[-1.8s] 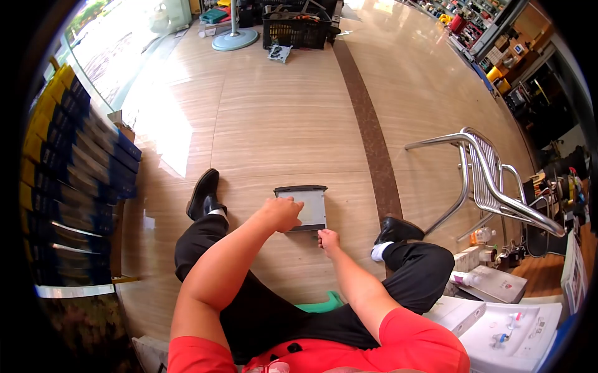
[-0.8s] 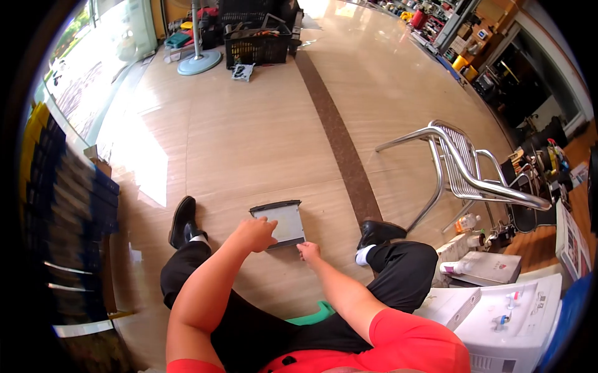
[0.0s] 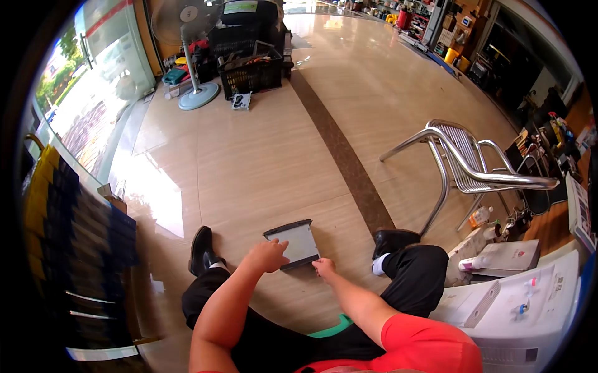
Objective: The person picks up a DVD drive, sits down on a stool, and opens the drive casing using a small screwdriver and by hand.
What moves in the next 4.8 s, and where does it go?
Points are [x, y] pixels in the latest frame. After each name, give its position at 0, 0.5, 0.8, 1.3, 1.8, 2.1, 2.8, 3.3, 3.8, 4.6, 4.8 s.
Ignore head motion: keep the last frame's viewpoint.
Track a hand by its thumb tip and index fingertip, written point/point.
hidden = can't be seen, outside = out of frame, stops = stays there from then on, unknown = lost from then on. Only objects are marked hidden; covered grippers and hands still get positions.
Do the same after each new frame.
small green-handled screwdriver: hidden hidden hidden hidden hidden hidden [336, 248] [336, 242] [335, 242] [295, 227] [294, 228]
left hand: [287, 260]/[284, 245] [288, 261]/[286, 244] [288, 261]/[286, 243] [287, 261]/[285, 243] [288, 261]/[286, 244] [287, 261]/[285, 241] [289, 263]/[290, 244] [283, 259]/[284, 240] [296, 266]/[293, 249] [302, 230]/[312, 231] [307, 235]/[318, 236]
right hand: [312, 261]/[313, 264] [312, 260]/[312, 263] [311, 261]/[313, 263] [312, 261]/[312, 265] [311, 262]/[313, 263] [315, 264]/[317, 268] [336, 236]/[337, 240] [337, 227]/[339, 234] [324, 228]/[328, 231] [306, 243]/[302, 227] [310, 239]/[308, 227]

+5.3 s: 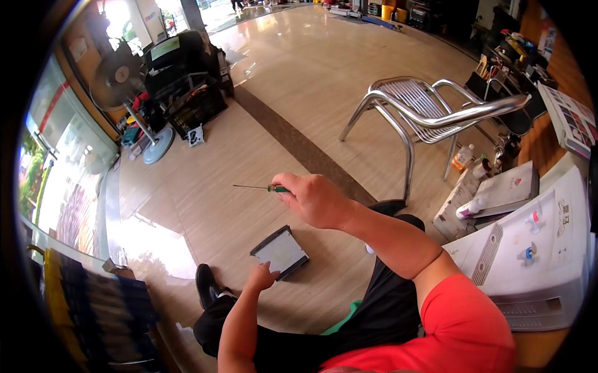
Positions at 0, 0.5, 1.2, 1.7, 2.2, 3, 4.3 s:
small green-handled screwdriver: [266, 188] [280, 185] [280, 193] [277, 202] [282, 211] [265, 244] [271, 249]
left hand: [278, 272]/[266, 263] [269, 266]/[260, 269] [275, 265]/[273, 265] [283, 269]/[269, 257] [291, 255]/[280, 248] [247, 257]/[237, 238] [224, 257]/[213, 238]
right hand: [280, 196]/[279, 186] [290, 190]/[288, 180] [289, 198]/[290, 190] [284, 208]/[283, 199] [283, 216]/[282, 208] [269, 244]/[267, 239] [271, 247]/[272, 243]

